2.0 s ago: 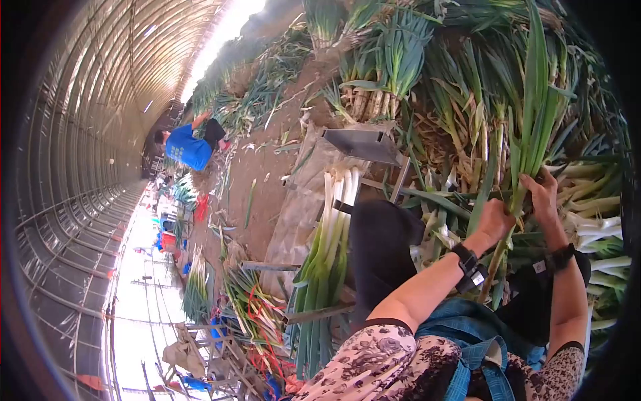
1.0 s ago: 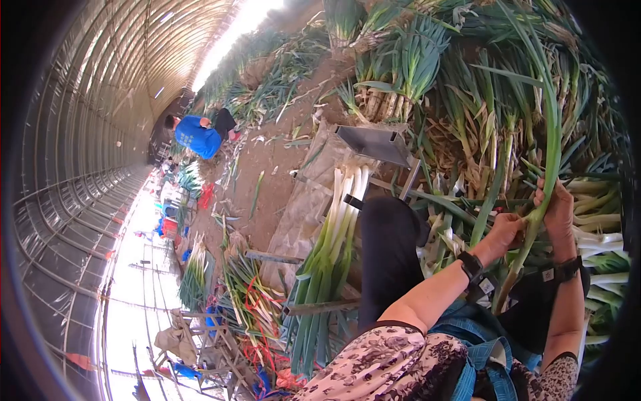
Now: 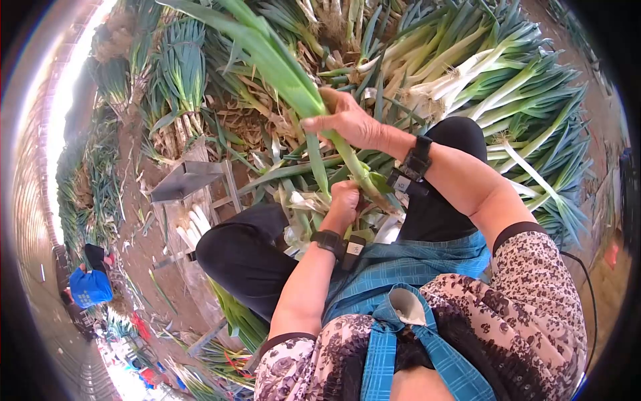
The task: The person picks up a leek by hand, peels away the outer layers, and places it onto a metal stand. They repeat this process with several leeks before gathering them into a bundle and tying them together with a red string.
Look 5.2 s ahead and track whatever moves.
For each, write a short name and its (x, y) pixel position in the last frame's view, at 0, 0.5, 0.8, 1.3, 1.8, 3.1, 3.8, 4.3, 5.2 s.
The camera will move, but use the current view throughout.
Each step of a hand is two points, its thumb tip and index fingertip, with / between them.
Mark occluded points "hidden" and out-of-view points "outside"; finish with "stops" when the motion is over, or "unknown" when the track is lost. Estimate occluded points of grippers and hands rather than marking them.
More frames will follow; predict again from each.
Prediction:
long leek: (320, 118) (335, 87) (349, 75) (376, 55) (385, 65) (361, 64) (356, 73) (386, 61) (397, 63)
left hand: (365, 178)/(367, 183) (339, 139)/(345, 138) (331, 120)/(347, 127) (356, 199)/(352, 195) (375, 119)/(371, 130) (345, 181)/(336, 179) (329, 126)/(326, 134) (333, 150)/(324, 148) (337, 156)/(331, 143)
right hand: (303, 124)/(305, 109) (321, 41)/(312, 57) (338, 30)/(327, 48) (379, 3)/(375, 15) (388, 13)/(366, 32) (352, 33)/(358, 26) (342, 42)/(344, 38) (386, 15)/(376, 17) (407, 16)/(387, 28)

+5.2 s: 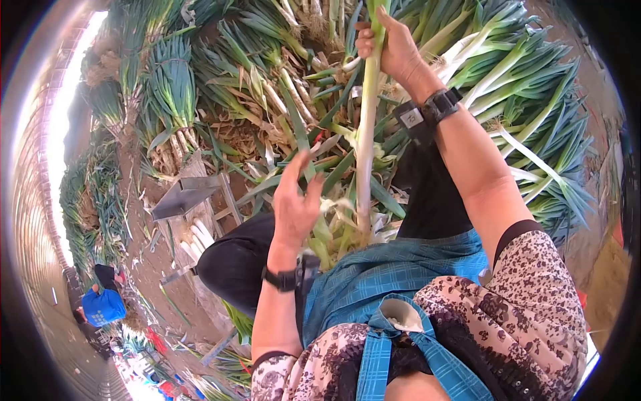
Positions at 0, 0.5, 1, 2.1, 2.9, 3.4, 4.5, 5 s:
long leek: (373, 62) (384, 67) (400, 73) hidden hidden hidden hidden hidden
bunch of leek leaves and peelings: (335, 211) (335, 211) (335, 211) (335, 211) (325, 191) (295, 193) hidden hidden
left hand: (316, 171)/(309, 157) (346, 206)/(359, 211) (336, 203)/(372, 200) (291, 226)/(287, 244) (314, 231)/(323, 245) (288, 255)/(299, 270) outside (269, 121)/(254, 109)
right hand: (377, 10)/(358, 26) (398, 7)/(387, 18) (420, 19)/(413, 31) (369, 121)/(405, 123) (368, 180)/(378, 176) (340, 196)/(347, 207) (480, 30)/(481, 30) (296, 80)/(299, 74)

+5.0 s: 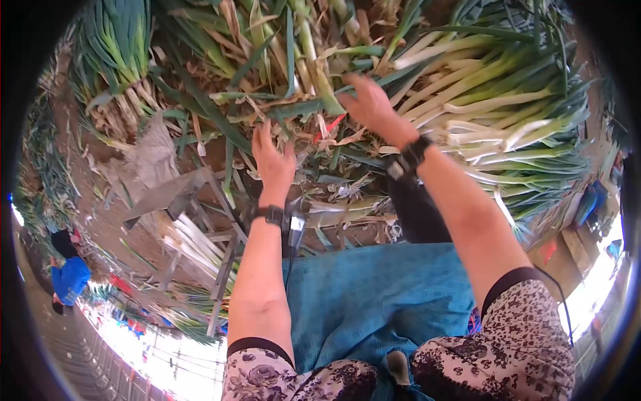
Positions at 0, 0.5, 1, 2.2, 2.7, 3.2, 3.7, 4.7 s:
red string: (329, 127) (329, 127) (352, 125) (353, 259) (361, 292) (316, 314) (252, 322) hidden
left hand: (289, 142)/(267, 120) (322, 180)/(314, 173) (300, 162)/(297, 162) (363, 297)/(363, 291) (360, 304)/(366, 291) (311, 326)/(315, 326) (255, 364)/(254, 365) (207, 385)/(204, 382)
right hand: (342, 95)/(346, 80) (338, 170)/(343, 167) (339, 142)/(336, 140) (353, 238)/(340, 241) (364, 293)/(359, 292) (347, 303)/(345, 300) (333, 258)/(328, 249) (326, 218)/(324, 215)

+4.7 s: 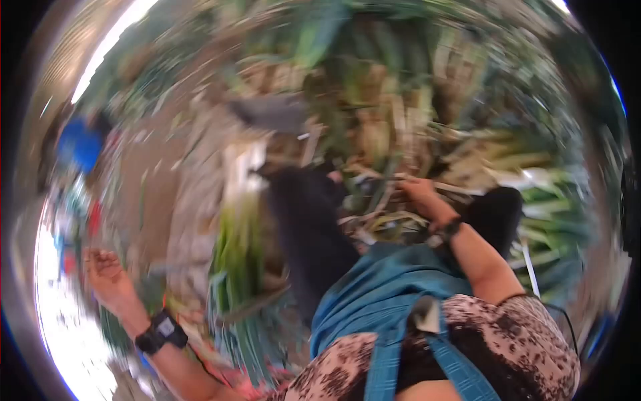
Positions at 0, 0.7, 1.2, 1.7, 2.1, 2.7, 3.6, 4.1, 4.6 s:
leek with fanned leaves: hidden (394, 94) (405, 94) (414, 156) (413, 155) (429, 139) (481, 106) (488, 135) (480, 131)
left hand: (90, 254)/(92, 246) (422, 131)/(427, 140) (394, 121)/(395, 126) (402, 156)/(407, 162) (405, 155)/(408, 159) (425, 139)/(428, 141) (469, 125)/(473, 139) (484, 153)/(484, 150) (472, 160)/(474, 157)
right hand: (399, 184)/(396, 187) (394, 135)/(400, 134) (404, 156)/(407, 162) (411, 246)/(415, 254) (414, 137)/(414, 144) (447, 177)/(453, 184) (476, 110)/(473, 113) (493, 118)/(487, 119) (481, 116)/(476, 117)

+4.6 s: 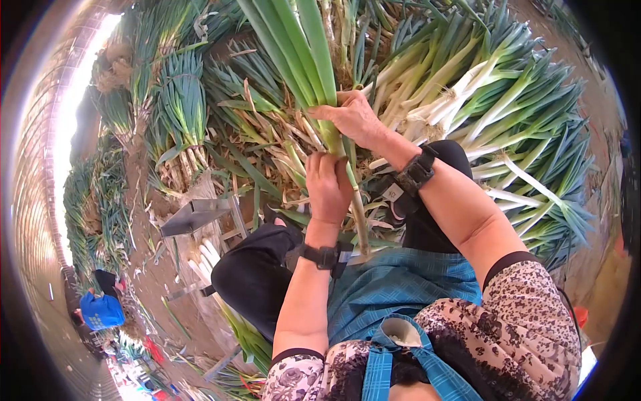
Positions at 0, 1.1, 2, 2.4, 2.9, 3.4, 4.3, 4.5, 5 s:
leek with fanned leaves: (329, 125) (338, 133) (341, 128) (357, 110) (348, 126) (343, 136) (334, 139) stops
left hand: (343, 165)/(340, 163) (331, 159)/(336, 165) (350, 174)/(344, 169) (365, 224)/(362, 218) (355, 178)/(356, 177) (364, 188)/(367, 194) (351, 204)/(352, 214) (325, 202)/(319, 208) (337, 181)/(333, 178)
right hand: (314, 110)/(316, 110) (324, 101)/(311, 97) (327, 85)/(321, 86) (355, 58)/(334, 70) (345, 75)/(318, 93) (340, 83)/(311, 104) (320, 97)/(306, 102) (314, 105)/(305, 104) (315, 105)/(310, 104)

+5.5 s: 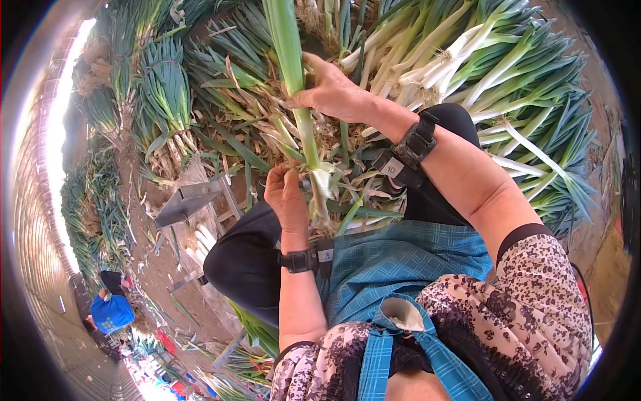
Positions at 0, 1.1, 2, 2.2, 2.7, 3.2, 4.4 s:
leek with fanned leaves: (299, 105) (314, 105) (376, 66) (374, 73) (387, 66) (378, 72) (432, 64)
left hand: (295, 169)/(296, 166) (327, 175)/(314, 168) (364, 175)/(353, 157) (378, 155)/(369, 150) (365, 157)/(366, 145) (310, 185)/(310, 190) (292, 274)/(301, 283)
right hand: (288, 99)/(287, 71) (294, 98)/(318, 53) (363, 19)/(353, 19) (366, 17)/(352, 17) (387, 2)/(357, 8) outside/(354, 6) (462, 11)/(450, 13)

